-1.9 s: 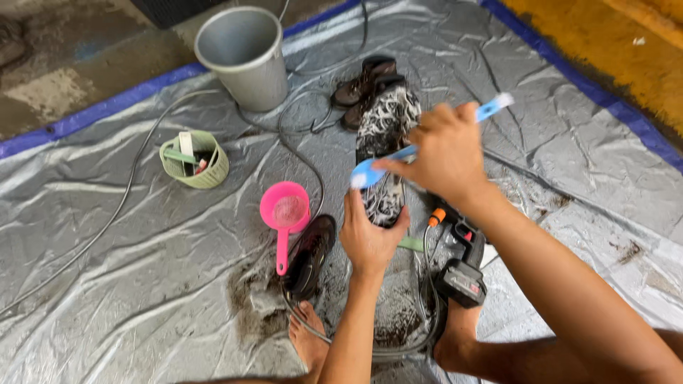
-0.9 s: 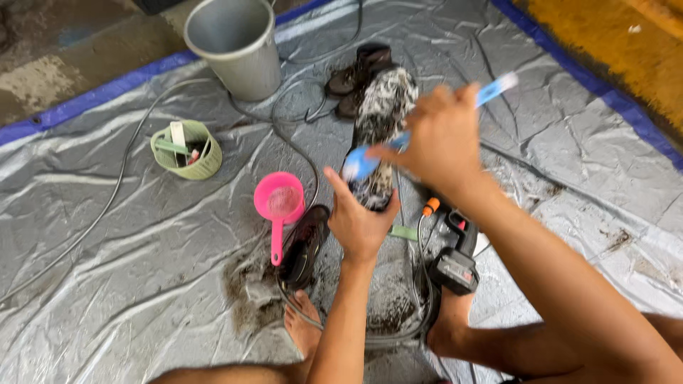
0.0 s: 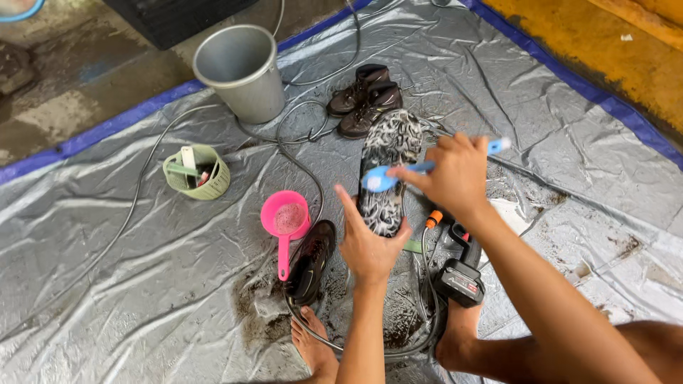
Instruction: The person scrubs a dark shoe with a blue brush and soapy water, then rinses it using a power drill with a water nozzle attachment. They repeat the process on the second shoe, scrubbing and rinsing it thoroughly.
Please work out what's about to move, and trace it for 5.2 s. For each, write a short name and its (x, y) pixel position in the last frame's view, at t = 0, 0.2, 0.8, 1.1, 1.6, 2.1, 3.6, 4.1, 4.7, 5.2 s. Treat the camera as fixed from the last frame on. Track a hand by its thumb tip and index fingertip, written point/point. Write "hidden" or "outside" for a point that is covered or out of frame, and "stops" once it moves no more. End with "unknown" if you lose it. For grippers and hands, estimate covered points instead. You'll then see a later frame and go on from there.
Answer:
dark shoe: (386, 171) (363, 207) (354, 216) (356, 212) (362, 209) (378, 208) (387, 217) (382, 221) (370, 213) (373, 213)
blue scrub brush: (425, 166) (412, 209) (425, 202) (413, 214) (420, 198) (428, 171) (423, 180) (403, 197) (425, 195) (431, 194)
left hand: (402, 223)/(335, 188) (387, 250)/(318, 229) (385, 259)/(309, 245) (384, 255)/(315, 237) (388, 250)/(340, 229) (405, 250)/(353, 227) (406, 258)/(362, 237) (409, 258)/(362, 239) (398, 256)/(349, 235) (401, 256)/(353, 237)
right hand: (392, 170)/(431, 175) (381, 221)/(419, 215) (396, 216)/(434, 206) (385, 226)/(421, 217) (393, 209)/(427, 198) (396, 173)/(437, 177) (385, 190)/(429, 183) (366, 217)/(412, 198) (392, 212)/(434, 199) (396, 216)/(441, 193)

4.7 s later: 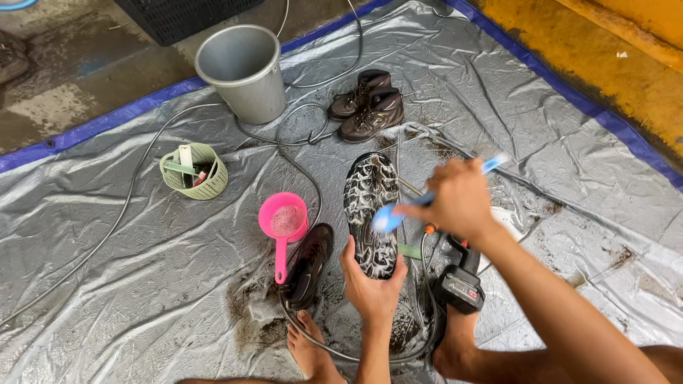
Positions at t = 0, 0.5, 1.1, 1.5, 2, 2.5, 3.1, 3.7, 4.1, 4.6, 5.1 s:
dark shoe: (371, 215) (375, 216) (383, 215) (387, 219) (391, 218) (387, 220) (377, 219) (377, 217) (374, 216) (368, 218) (392, 241)
blue scrub brush: (428, 198) (434, 197) (461, 164) (453, 151) (461, 136) (456, 149) (451, 158) (444, 205) (454, 180) (440, 181) (381, 210)
left hand: (399, 259)/(350, 237) (402, 259)/(354, 239) (408, 260)/(361, 238) (410, 264)/(362, 243) (413, 262)/(366, 237) (408, 263)/(363, 242) (402, 261)/(356, 245) (402, 264)/(351, 241) (400, 259)/(349, 237) (395, 257)/(346, 238) (393, 273)/(372, 229)
right hand: (395, 215)/(436, 203) (398, 218)/(443, 197) (419, 183)/(462, 173) (415, 169)/(455, 152) (424, 147)/(467, 134) (415, 161)/(470, 161) (409, 181)/(453, 169) (415, 232)/(455, 211) (412, 193)/(459, 182) (405, 192)/(446, 182) (388, 228)/(374, 188)

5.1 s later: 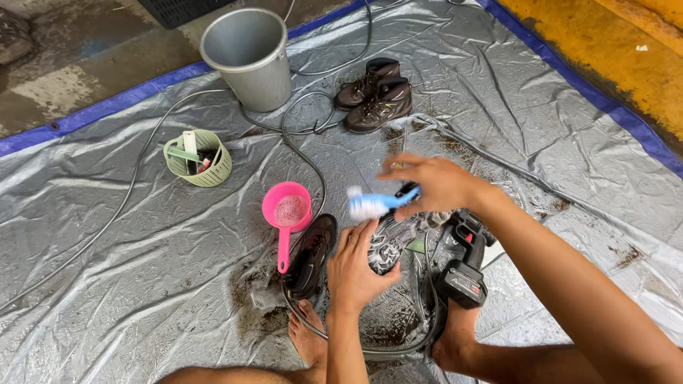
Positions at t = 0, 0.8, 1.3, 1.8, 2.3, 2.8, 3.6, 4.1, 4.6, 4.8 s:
dark shoe: (397, 233) (369, 197) (368, 198) (356, 201) (357, 202) (357, 215) (361, 217) (376, 225) (388, 228) (390, 230)
blue scrub brush: (386, 202) (427, 196) (426, 210) (419, 225) (415, 228) (411, 187) (425, 173) (441, 163) (410, 190) (409, 197)
left hand: (397, 265)/(377, 220) (376, 213)/(343, 193) (372, 219)/(344, 197) (391, 222)/(329, 207) (399, 226)/(329, 205) (387, 230)/(325, 210) (390, 235)/(331, 213) (401, 243)/(349, 211) (411, 243)/(363, 217) (412, 245)/(377, 234)
right hand: (393, 219)/(380, 179) (390, 216)/(397, 206) (390, 227)/(394, 214) (379, 240)/(381, 228) (375, 244)/(377, 237) (413, 183)/(407, 194) (390, 185)/(432, 180) (403, 177)/(446, 166) (375, 209)/(423, 192) (371, 219)/(418, 202)

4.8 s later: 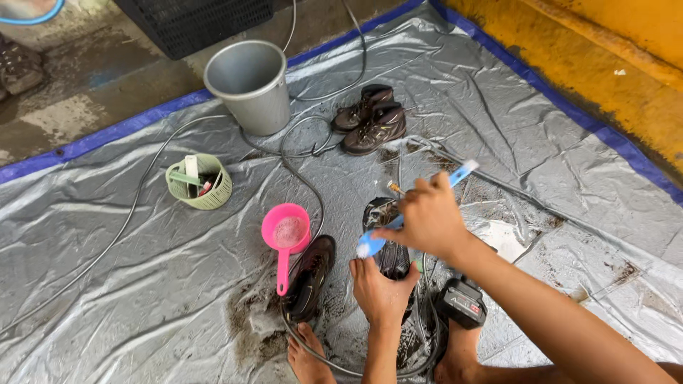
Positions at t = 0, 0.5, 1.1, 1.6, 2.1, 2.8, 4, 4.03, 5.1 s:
dark shoe: (388, 251) (390, 248) (388, 250) (384, 247) (383, 243) (376, 247) (360, 254) (360, 255) (369, 255)
blue scrub brush: (406, 218) (420, 187) (411, 188) (443, 178) (437, 181) (434, 193) (387, 232) (386, 231) (411, 217)
drill-style cordless water spray gun: (463, 279) (463, 279) (463, 279) (463, 279) (463, 279) (463, 279) (463, 279) (463, 279) (437, 202)
left hand: (411, 265)/(376, 254) (415, 266)/(369, 235) (411, 263)/(362, 235) (408, 266)/(356, 239) (405, 262)/(356, 233) (400, 264)/(350, 238) (377, 257)/(337, 247) (378, 256)/(338, 247) (387, 262)/(348, 245)
right hand: (370, 240)/(415, 222) (382, 201)/(426, 192) (376, 209)/(429, 201) (403, 192)/(451, 192) (399, 198)/(438, 187) (401, 206)/(437, 195) (400, 263)/(395, 248) (399, 261)/(395, 246) (453, 263)/(456, 254)

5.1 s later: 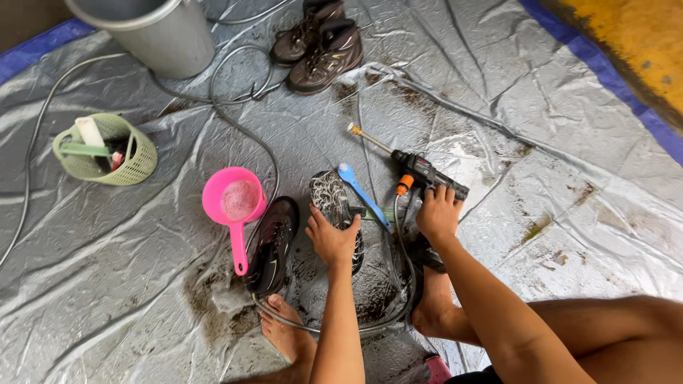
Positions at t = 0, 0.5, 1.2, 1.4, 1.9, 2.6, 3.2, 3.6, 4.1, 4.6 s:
dark shoe: (336, 213) (352, 211) (370, 205) (378, 202) (372, 223) (347, 236) (296, 158) (288, 161) (295, 161) (295, 163)
drill-style cordless water spray gun: (429, 179) (435, 181) (439, 182) (436, 181) (432, 179) (417, 194) (395, 218) (409, 196) (416, 203) (422, 213)
left hand: (357, 219)/(311, 206) (373, 222)/(328, 203) (391, 222)/(353, 195) (399, 202)/(366, 177) (390, 202)/(376, 172) (326, 246)/(344, 206) (287, 173)/(277, 141) (269, 178)/(268, 138) (280, 185)/(279, 138) (283, 187)/(279, 141)
right hand: (425, 207)/(428, 197) (427, 217)/(431, 204) (439, 206)/(460, 205) (440, 208)/(463, 209) (420, 212)/(428, 207) (407, 221)/(414, 229) (386, 254)/(398, 265) (433, 237)/(444, 237) (437, 241)/(437, 234) (453, 247)/(479, 246)

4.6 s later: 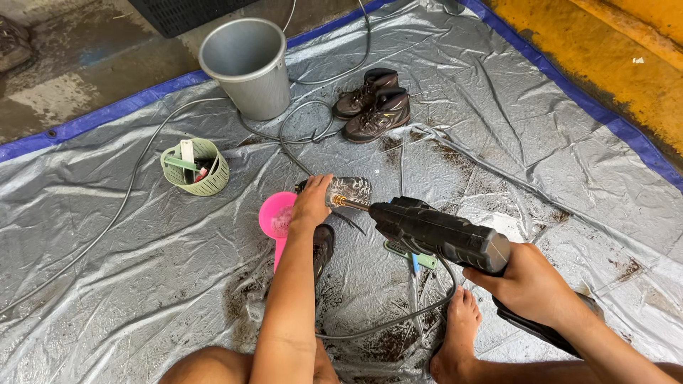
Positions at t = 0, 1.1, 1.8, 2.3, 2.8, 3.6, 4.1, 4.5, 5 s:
dark shoe: (339, 193) (339, 193) (341, 191) (340, 193) (339, 192) (348, 189) (351, 195) (355, 198) (356, 192)
drill-style cordless water spray gun: (441, 235) (450, 227) (457, 215) (453, 224) (447, 226) (474, 206) (492, 203) (494, 197) (463, 207)
left hand: (326, 211)/(330, 173) (317, 207)/(328, 176) (322, 206)/(325, 174) (323, 202)/(319, 176) (320, 180)/(319, 175) (343, 206)/(327, 164) (331, 214)/(350, 186) (339, 223)/(354, 194) (366, 235)/(320, 225)
right hand: (468, 274)/(492, 276) (477, 263)/(495, 263) (477, 251)/(487, 241) (480, 262)/(492, 254) (474, 264)/(494, 261) (501, 248)/(512, 243) (521, 246)/(540, 249) (516, 240)/(532, 240) (455, 238)/(462, 240)

